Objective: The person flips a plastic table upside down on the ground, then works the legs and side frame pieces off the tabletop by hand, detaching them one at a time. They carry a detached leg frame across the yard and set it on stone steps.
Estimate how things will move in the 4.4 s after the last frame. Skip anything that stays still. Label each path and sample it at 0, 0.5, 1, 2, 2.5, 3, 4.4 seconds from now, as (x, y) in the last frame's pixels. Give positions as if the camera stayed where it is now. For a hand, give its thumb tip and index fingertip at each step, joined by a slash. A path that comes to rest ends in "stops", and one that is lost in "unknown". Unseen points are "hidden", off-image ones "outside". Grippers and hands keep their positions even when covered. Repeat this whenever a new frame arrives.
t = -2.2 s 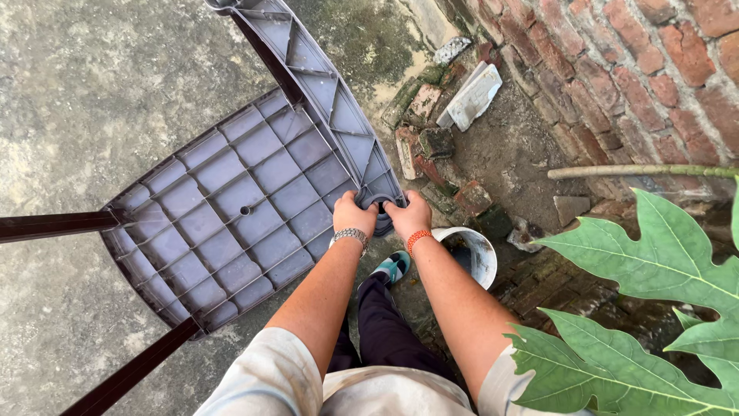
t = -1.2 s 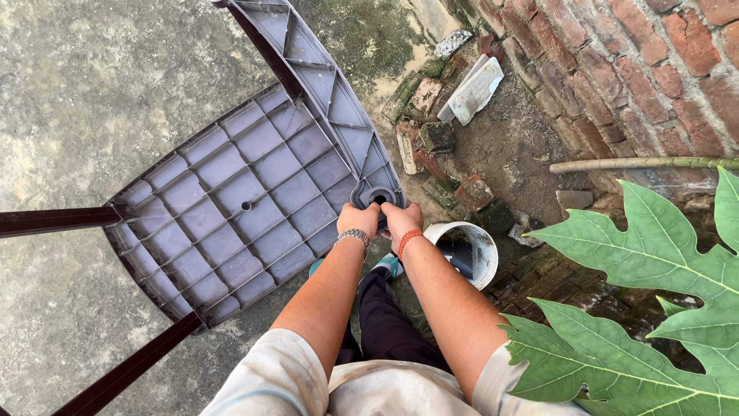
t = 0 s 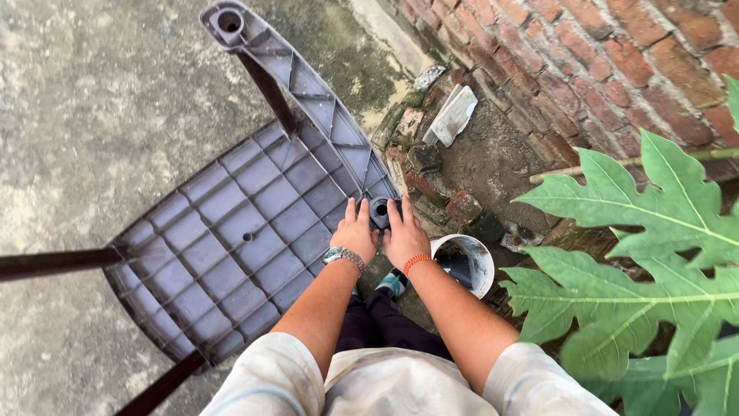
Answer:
left hand: (375, 235)/(363, 199) (360, 245)/(370, 208) (358, 242)/(370, 209) (353, 247)/(366, 210) (379, 217)/(355, 218) (377, 222)/(355, 226) (376, 212)/(354, 205)
right hand: (387, 235)/(391, 202) (388, 245)/(386, 212) (395, 239)/(387, 217) (396, 236)/(387, 216) (385, 216)/(398, 203) (383, 223)/(397, 209) (381, 209)/(395, 202)

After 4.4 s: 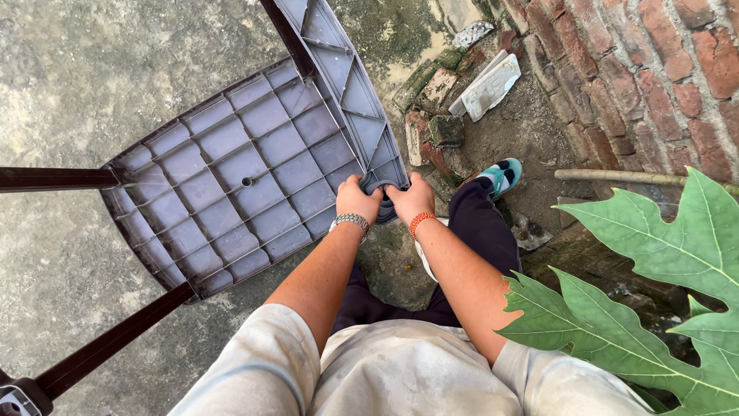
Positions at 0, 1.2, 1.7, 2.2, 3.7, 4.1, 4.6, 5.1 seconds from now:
left hand: (381, 188)/(359, 176) (382, 195)/(364, 199) (371, 190)/(364, 197) (375, 187)/(366, 196) (380, 194)/(367, 197) (380, 195)/(360, 197) (381, 197)/(360, 198) (381, 189)/(359, 172)
right hand: (387, 187)/(403, 180) (390, 193)/(398, 193) (393, 189)/(393, 193) (394, 185)/(396, 189) (390, 193)/(395, 190) (386, 196)/(403, 188) (387, 198)/(405, 189) (387, 187)/(400, 179)

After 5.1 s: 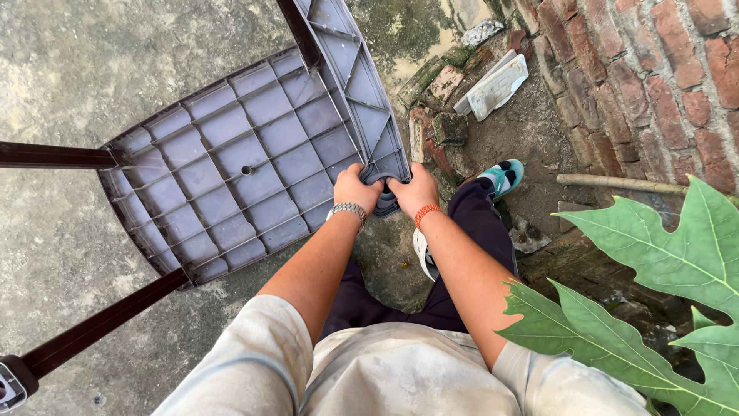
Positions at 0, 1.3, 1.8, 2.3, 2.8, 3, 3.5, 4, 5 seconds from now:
left hand: (383, 181)/(361, 164) (383, 191)/(362, 195) (384, 188)/(364, 189) (362, 162)/(365, 174) (330, 159)/(369, 171) (319, 165)/(351, 176) (295, 176)/(351, 180) (288, 181)/(343, 166) (287, 178)/(334, 150)
right hand: (389, 180)/(402, 173) (390, 193)/(403, 188) (391, 187)/(415, 170) (413, 168)/(407, 172) (449, 160)/(417, 179) (460, 166)/(419, 182) (476, 177)/(420, 178) (485, 183)/(427, 170) (488, 194)/(444, 156)

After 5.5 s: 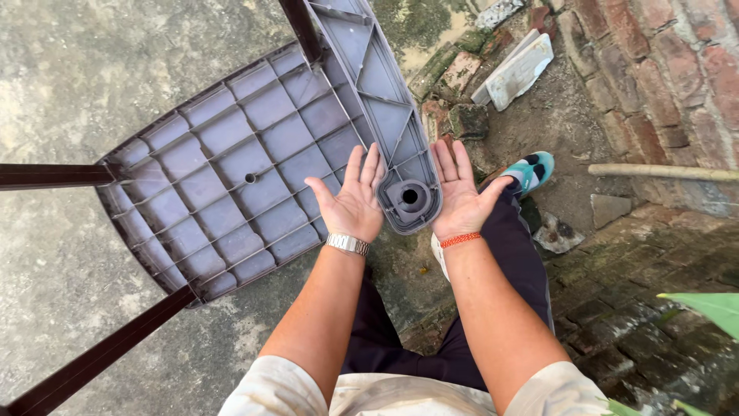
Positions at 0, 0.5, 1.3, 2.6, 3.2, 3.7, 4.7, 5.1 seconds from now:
curved plastic table leg brace: (359, 46) (359, 46) (359, 46) (359, 46) (359, 46) (359, 46) (340, 37) (343, 46)
left hand: (302, 178)/(363, 146) (297, 181)/(350, 165) (334, 160)/(390, 179) (336, 145)/(387, 164) (341, 127)/(390, 152) (343, 163)/(389, 180) (347, 171)/(379, 194) (397, 201)/(375, 192)
right hand: (514, 177)/(454, 137) (512, 180)/(455, 167) (470, 156)/(414, 186) (444, 136)/(406, 171) (435, 111)/(394, 153) (451, 155)/(412, 181) (436, 175)/(416, 187) (409, 207)/(419, 192)

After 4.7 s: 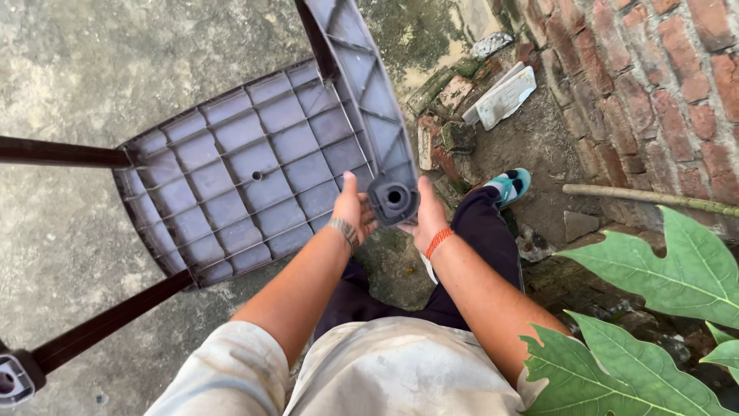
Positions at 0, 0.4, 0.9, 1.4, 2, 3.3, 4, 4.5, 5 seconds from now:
curved plastic table leg brace: (357, 62) (359, 68) (357, 65) (359, 58) (360, 59) (375, 7) (357, 40) (338, 74) (324, 124)
left hand: (349, 170)/(375, 193) (390, 199)/(372, 190) (394, 202)/(365, 196) (390, 198)/(367, 193) (389, 196)/(365, 188) (408, 148)/(408, 144) (411, 164)/(399, 153) (363, 151)/(363, 155) (333, 161)/(345, 171)
right hand: (425, 179)/(407, 188) (401, 204)/(410, 193) (398, 206)/(418, 192) (402, 199)/(427, 181) (399, 196)/(415, 191) (438, 155)/(439, 158) (411, 174)/(431, 167) (375, 177)/(384, 172) (373, 181)/(369, 187)

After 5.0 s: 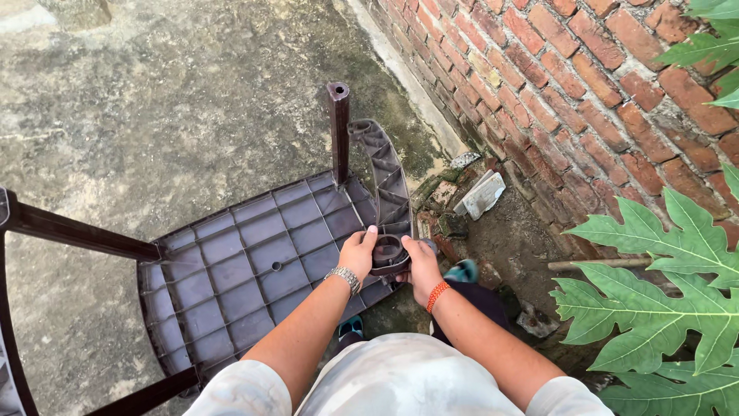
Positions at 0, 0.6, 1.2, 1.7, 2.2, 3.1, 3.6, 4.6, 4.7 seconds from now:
curved plastic table leg brace: (389, 179) (398, 156) (370, 173) (290, 252) (186, 330) outside outside outside outside
left hand: (374, 224)/(379, 235) (382, 231)/(385, 230) (362, 260)/(381, 271) (323, 339)/(341, 349) (257, 400)/(288, 390) outside outside outside outside
right hand: (406, 238)/(401, 246) (417, 219)/(401, 234) (410, 243)/(399, 258) (365, 307)/(356, 325) (292, 347)/(290, 370) outside outside outside outside

